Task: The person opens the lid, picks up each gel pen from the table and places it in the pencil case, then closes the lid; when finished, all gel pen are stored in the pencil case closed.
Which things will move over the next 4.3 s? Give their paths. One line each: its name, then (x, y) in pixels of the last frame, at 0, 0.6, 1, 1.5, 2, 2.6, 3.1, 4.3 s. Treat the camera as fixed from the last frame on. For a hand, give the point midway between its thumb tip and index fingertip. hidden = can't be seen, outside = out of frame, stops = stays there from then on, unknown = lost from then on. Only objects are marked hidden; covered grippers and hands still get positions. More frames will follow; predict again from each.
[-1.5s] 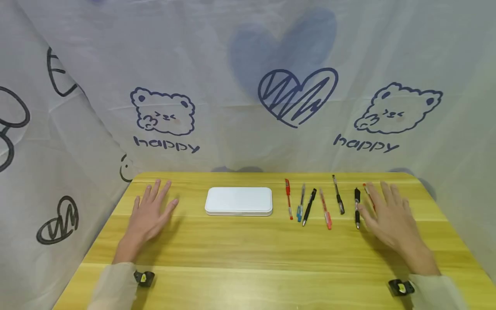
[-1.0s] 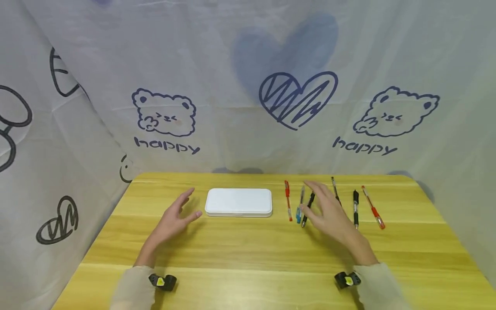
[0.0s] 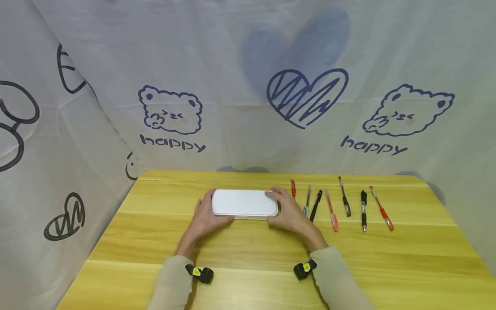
right hand: (264, 202) (262, 204) (263, 203) (270, 200) (273, 191) (272, 193) (273, 193) (361, 186)

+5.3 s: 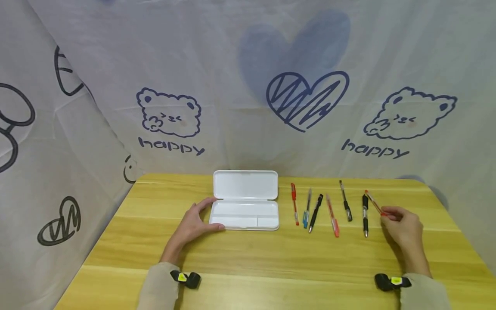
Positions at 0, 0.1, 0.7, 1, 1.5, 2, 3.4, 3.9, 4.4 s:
clear gel pen with red grip: (377, 208) (377, 207) (360, 197) (342, 194) (313, 191) (276, 193) (243, 212) stops
right hand: (374, 210) (374, 210) (357, 200) (340, 196) (311, 191) (276, 192) (252, 199) (287, 191) (330, 190)

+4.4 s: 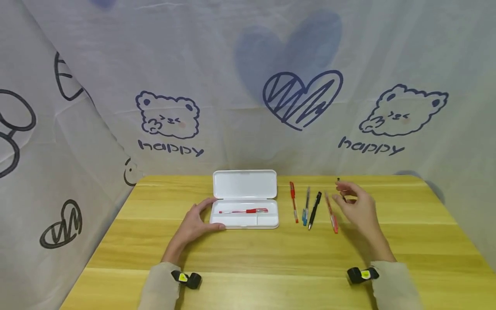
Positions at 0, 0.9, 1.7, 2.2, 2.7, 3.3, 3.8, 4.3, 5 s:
black and silver retractable pen: (361, 212) (363, 211) (348, 197) (322, 194) (286, 193) (251, 196) (240, 207) stops
right hand: (328, 188) (354, 205) (345, 196) (320, 195) (285, 191) (254, 194) (242, 202) (250, 197) (292, 191)

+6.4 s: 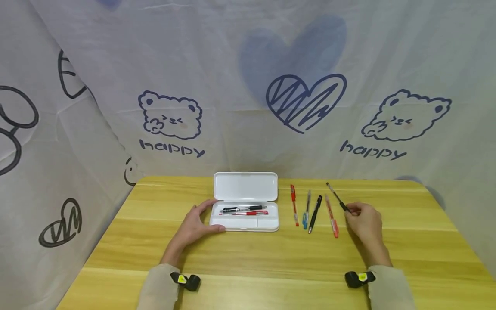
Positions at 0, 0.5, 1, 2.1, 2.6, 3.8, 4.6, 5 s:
clear gel pen with black grip: (339, 200) (334, 197) (310, 198) (248, 207) stops
right hand: (339, 207) (335, 204) (313, 204) (259, 204) (256, 205) (299, 195) (323, 206) (329, 211)

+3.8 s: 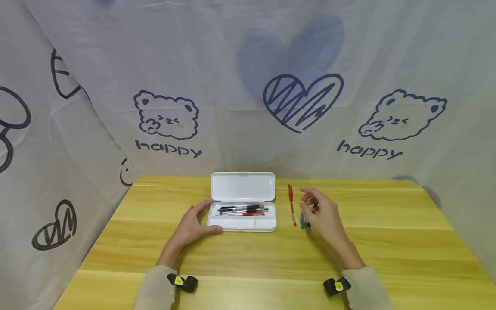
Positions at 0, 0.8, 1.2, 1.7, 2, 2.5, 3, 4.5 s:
pink gel pen: (329, 215) (329, 215) (329, 210) (324, 207) (310, 207) (276, 202) (250, 207) (248, 213)
right hand: (296, 195) (321, 206) (326, 210) (319, 206) (306, 205) (277, 201) (251, 204) (286, 196)

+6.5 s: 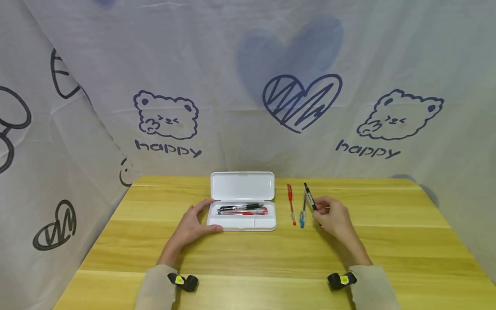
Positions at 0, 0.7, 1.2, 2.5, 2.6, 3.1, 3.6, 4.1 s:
solid black gel pen: (312, 204) (280, 201) (254, 199) (245, 207) stops
light blue gel pen: (303, 209) (303, 209) (303, 209) (303, 209) (303, 209) (303, 209) (308, 204) (309, 201)
right hand: (309, 205) (279, 200) (256, 198) (267, 195) (273, 195) (295, 196) (304, 206) (308, 205)

